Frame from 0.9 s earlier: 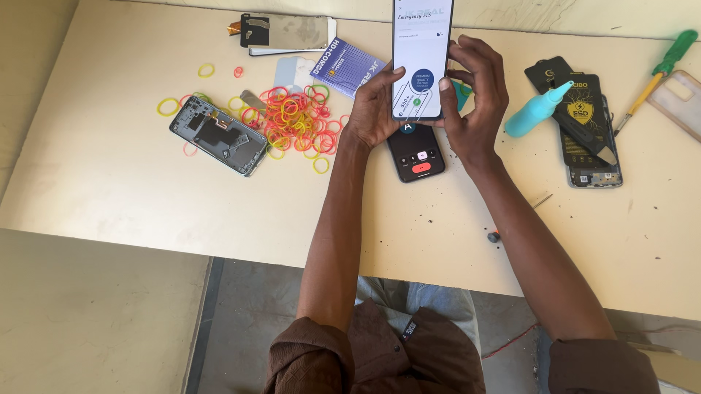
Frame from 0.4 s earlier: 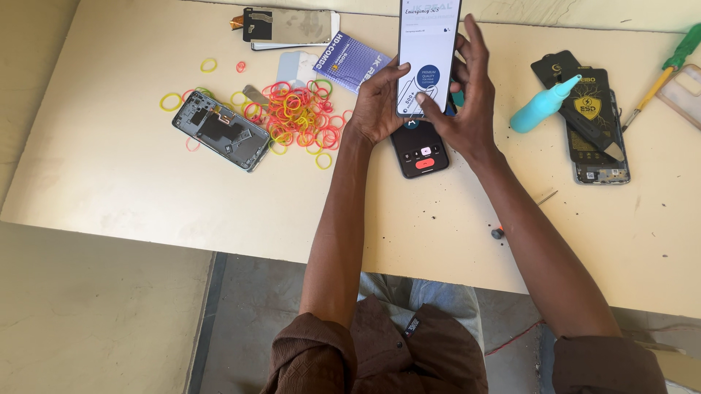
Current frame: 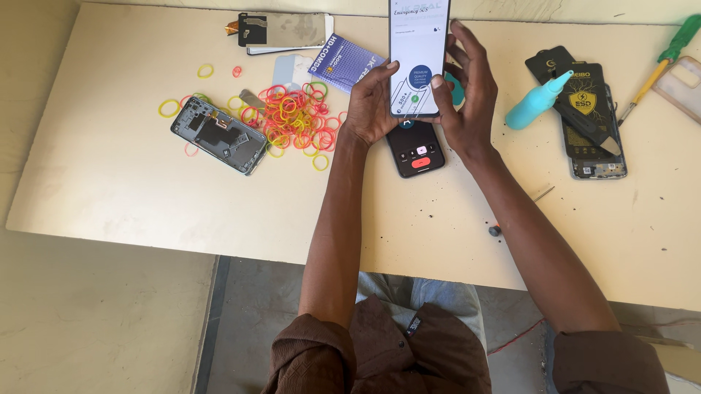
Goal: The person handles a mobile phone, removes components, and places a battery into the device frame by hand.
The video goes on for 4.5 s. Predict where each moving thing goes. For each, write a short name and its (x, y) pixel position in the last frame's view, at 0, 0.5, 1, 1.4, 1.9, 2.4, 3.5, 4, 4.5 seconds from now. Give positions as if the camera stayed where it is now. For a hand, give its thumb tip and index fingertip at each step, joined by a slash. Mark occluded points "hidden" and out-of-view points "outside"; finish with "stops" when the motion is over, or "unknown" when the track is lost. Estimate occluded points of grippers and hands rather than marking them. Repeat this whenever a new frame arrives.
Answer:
smartphone with lit white screen: (418, 55) (416, 53) (413, 56) (410, 56) (408, 55) (407, 53) (404, 53) (404, 54) (433, 74)
left hand: (392, 62)/(420, 51) (392, 61)/(415, 50) (393, 65)/(414, 46) (397, 73)/(410, 46) (393, 80)/(411, 46) (393, 79)/(410, 46) (394, 87)/(409, 39) (372, 50)/(414, 39) (377, 61)/(433, 65)
right hand: (435, 75)/(459, 30) (441, 70)/(434, 61) (425, 83)/(416, 72) (432, 81)/(424, 71) (435, 83)/(427, 76) (438, 75)/(430, 68) (420, 98)/(412, 91) (429, 91)/(422, 86) (443, 78)/(461, 30)

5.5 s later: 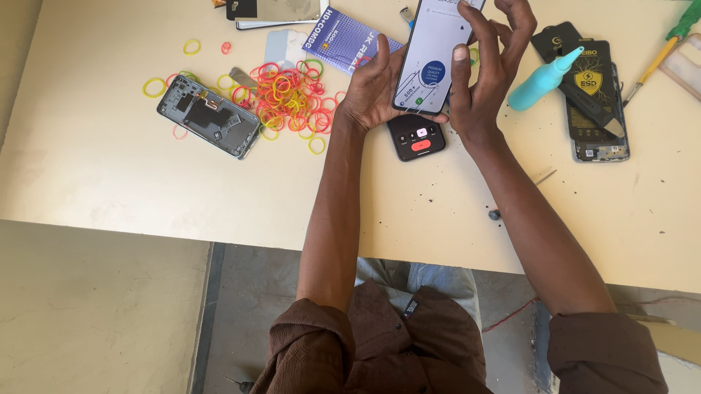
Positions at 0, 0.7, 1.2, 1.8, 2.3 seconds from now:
left hand: (375, 34)/(436, 37) (377, 34)/(431, 37) (409, 51)/(432, 38) (387, 31)/(436, 39) (376, 26)/(437, 29)
right hand: (459, 48)/(461, 8) (439, 57)/(471, 16) (449, 54)/(474, 11) (440, 58)/(509, 5) (481, 34)/(478, 16)

